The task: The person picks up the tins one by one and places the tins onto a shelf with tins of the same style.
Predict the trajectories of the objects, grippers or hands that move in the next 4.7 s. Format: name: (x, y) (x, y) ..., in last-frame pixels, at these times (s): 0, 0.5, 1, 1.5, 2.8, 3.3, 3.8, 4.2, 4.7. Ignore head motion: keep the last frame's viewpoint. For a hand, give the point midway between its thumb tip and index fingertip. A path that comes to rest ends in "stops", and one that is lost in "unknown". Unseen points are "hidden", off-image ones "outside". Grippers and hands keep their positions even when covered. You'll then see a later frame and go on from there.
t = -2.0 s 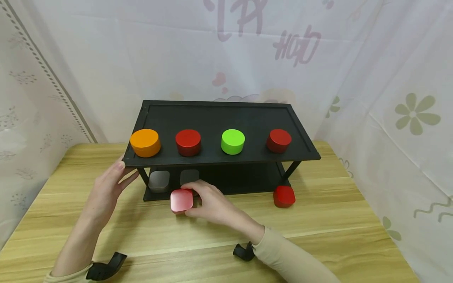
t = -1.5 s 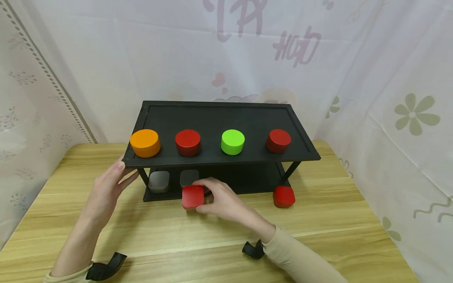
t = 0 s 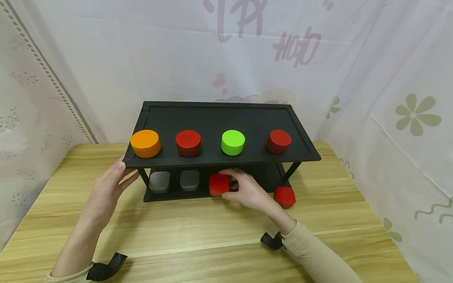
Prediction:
red square tin: (219, 185) (225, 181) stops
right hand: (215, 185) (220, 181) (223, 179) (224, 177) (224, 176) (226, 177) (230, 178) (236, 179) (246, 180)

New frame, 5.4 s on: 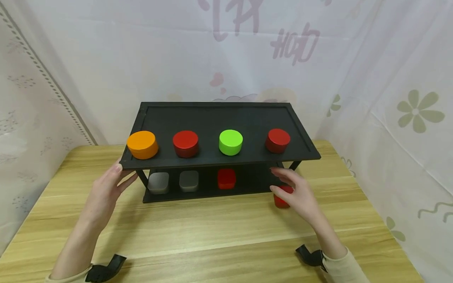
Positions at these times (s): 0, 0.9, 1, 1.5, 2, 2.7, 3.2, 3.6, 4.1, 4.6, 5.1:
red square tin: (282, 197) (282, 197) (282, 197) (282, 197) (282, 197) (282, 197) (284, 197) (284, 197) (284, 193) (280, 189) (276, 182)
right hand: (266, 181) (277, 179) (278, 179) (281, 187) (278, 194) (278, 198) (278, 199) (278, 197) (277, 193) (273, 188) (269, 182)

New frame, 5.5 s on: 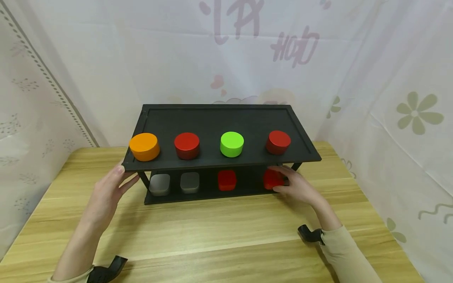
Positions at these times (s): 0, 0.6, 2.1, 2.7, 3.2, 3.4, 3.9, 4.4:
right hand: (267, 178) (264, 177) (266, 175) (269, 177) (271, 179) (272, 180) (270, 183) (261, 190)

